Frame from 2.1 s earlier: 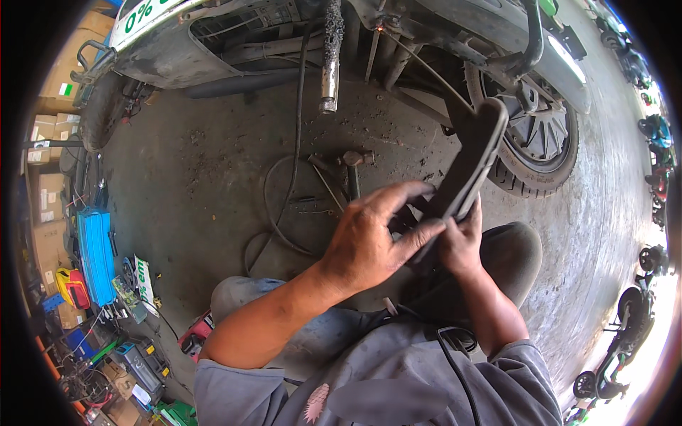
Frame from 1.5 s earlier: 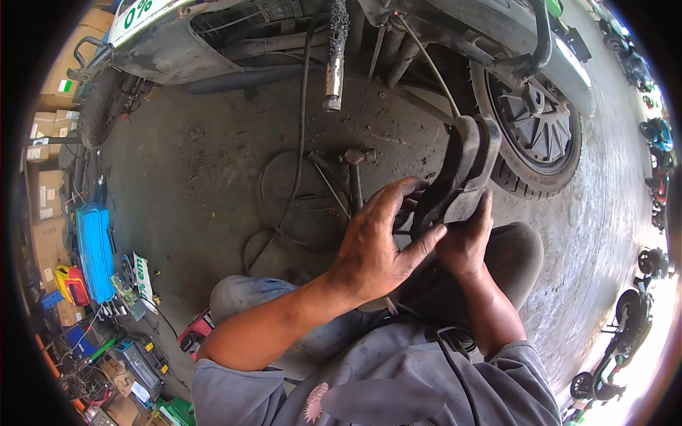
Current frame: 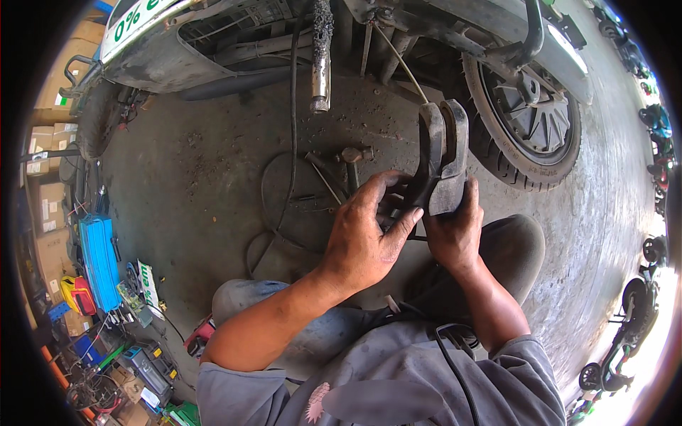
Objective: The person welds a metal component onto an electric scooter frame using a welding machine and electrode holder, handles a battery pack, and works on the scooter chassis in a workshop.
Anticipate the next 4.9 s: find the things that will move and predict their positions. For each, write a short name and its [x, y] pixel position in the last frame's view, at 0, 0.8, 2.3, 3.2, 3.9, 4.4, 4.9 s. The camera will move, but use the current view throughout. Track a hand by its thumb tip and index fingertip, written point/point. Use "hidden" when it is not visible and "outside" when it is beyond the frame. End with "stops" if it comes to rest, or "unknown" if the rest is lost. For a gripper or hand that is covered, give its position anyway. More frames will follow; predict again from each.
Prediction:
black electrode holder with welding rod: [442, 170] [441, 167] [444, 171] [497, 186] [500, 194] [504, 201] [492, 184]
left hand: [419, 211]/[406, 182] [418, 208]/[406, 178] [428, 213]/[416, 182] [447, 280]/[429, 264] [439, 330]/[430, 321] [448, 346]/[435, 336] [451, 372]/[438, 361]
right hand: [421, 201]/[448, 171] [422, 201]/[447, 169] [424, 207]/[450, 174] [474, 207]/[475, 183] [469, 219]/[477, 193] [477, 231]/[489, 205] [471, 212]/[484, 175]

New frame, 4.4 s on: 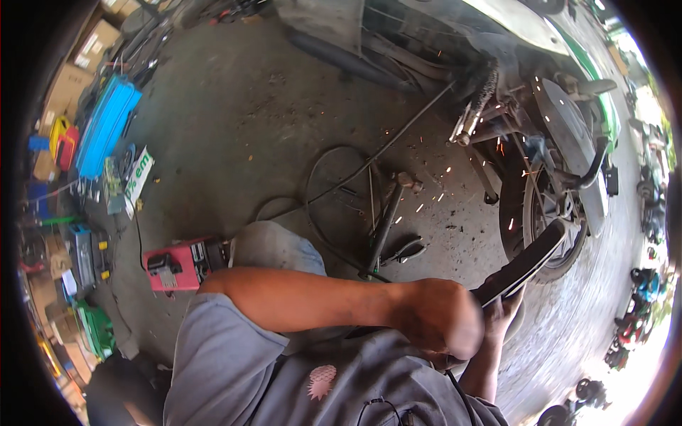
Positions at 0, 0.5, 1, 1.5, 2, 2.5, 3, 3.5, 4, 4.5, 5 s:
black electrode holder with welding rod: [519, 268] [516, 254] [523, 267] [530, 279] [530, 285] [522, 241] [517, 239] [517, 244] [520, 242] [519, 242] [530, 239]
left hand: [456, 352]/[452, 339] [450, 375]/[446, 362] [479, 351]/[474, 331] [202, 269]/[183, 255] [193, 276]/[189, 265] [205, 268]/[201, 265] stops
right hand: [493, 281]/[505, 267] [496, 265]/[510, 246] [500, 264]/[513, 253] [506, 268]/[510, 259] [517, 291]/[527, 281] [502, 255]/[518, 235] [501, 253]/[504, 238] [501, 251]/[506, 244] [501, 252]/[506, 244] [505, 252]/[503, 246] [507, 255]/[526, 232]

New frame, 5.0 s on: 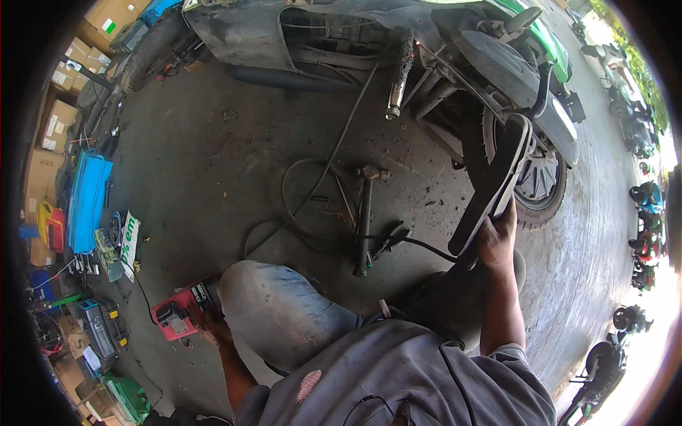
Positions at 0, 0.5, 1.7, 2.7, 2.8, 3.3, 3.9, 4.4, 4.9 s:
black electrode holder with welding rod: [499, 185] [495, 194] [494, 208] [492, 204] [492, 207] [493, 196] [483, 188] [477, 202] [472, 186]
right hand: [480, 207]/[494, 180] [481, 204]/[477, 203] [482, 218]/[475, 210] [478, 217]/[469, 209] [476, 221]/[469, 207] [475, 216]/[485, 195] [469, 213]/[478, 188] [454, 229]/[485, 202] [460, 215]/[477, 195]

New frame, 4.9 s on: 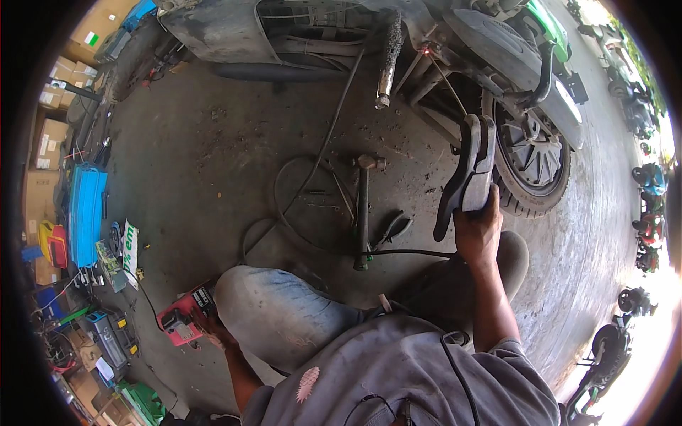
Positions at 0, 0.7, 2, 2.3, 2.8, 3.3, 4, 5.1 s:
black electrode holder with welding rod: [473, 176] [472, 172] [481, 167] [475, 163] [479, 171] [433, 185] [424, 182] [426, 177]
right hand: [461, 207]/[478, 185] [459, 205]/[479, 181] [464, 205]/[493, 176] [463, 202]/[488, 175] [466, 210]/[483, 180] [438, 222]/[455, 191] [431, 217]/[447, 185] [432, 209]/[450, 180]

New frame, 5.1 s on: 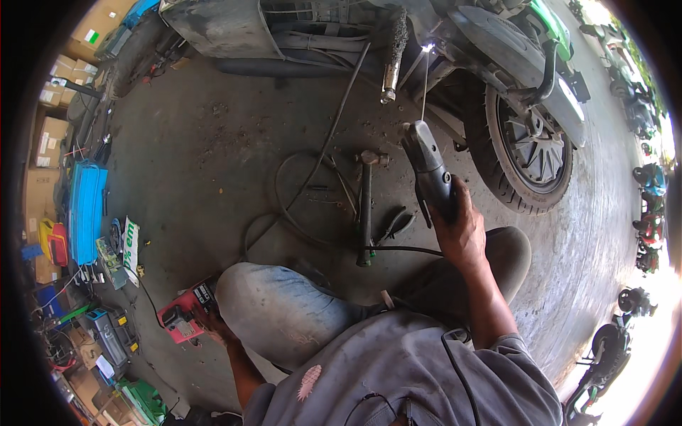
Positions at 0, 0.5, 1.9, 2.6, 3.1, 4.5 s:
black electrode holder with welding rod: [430, 173] [425, 183] [433, 175] [452, 171] [451, 170] [508, 148]
left hand: [218, 308]/[212, 304] [215, 309]/[209, 304] [214, 308]/[204, 303] [213, 308]/[204, 303] [214, 308]/[204, 304] [501, 200]/[482, 168]
right hand: [436, 205]/[455, 176] [428, 218]/[447, 187] [430, 211]/[448, 182] [440, 207]/[458, 183] [439, 206]/[456, 183] [519, 188]/[503, 158]

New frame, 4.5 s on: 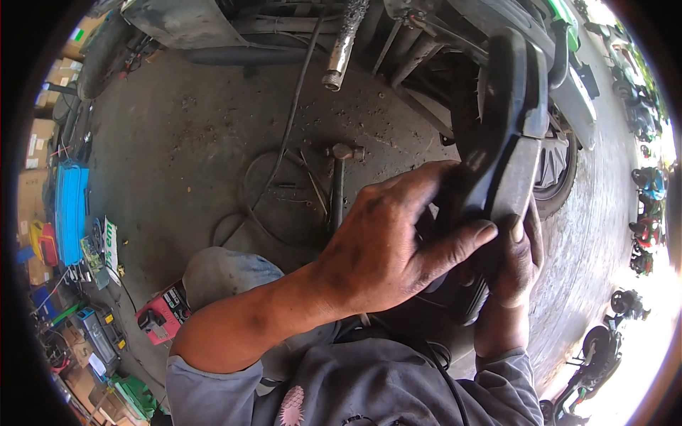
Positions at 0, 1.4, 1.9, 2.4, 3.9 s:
black electrode holder with welding rod: [504, 154] [489, 138] [478, 140] [547, 189] [441, 159]
left hand: [485, 235]/[462, 183] [470, 214]/[450, 166] [461, 213]/[445, 181] [351, 388]/[403, 326] [405, 218]/[401, 177]
right hand: [515, 219]/[496, 163] [494, 200]/[488, 149] [478, 208]/[486, 143] [543, 241]/[520, 185] [436, 226]/[445, 166]

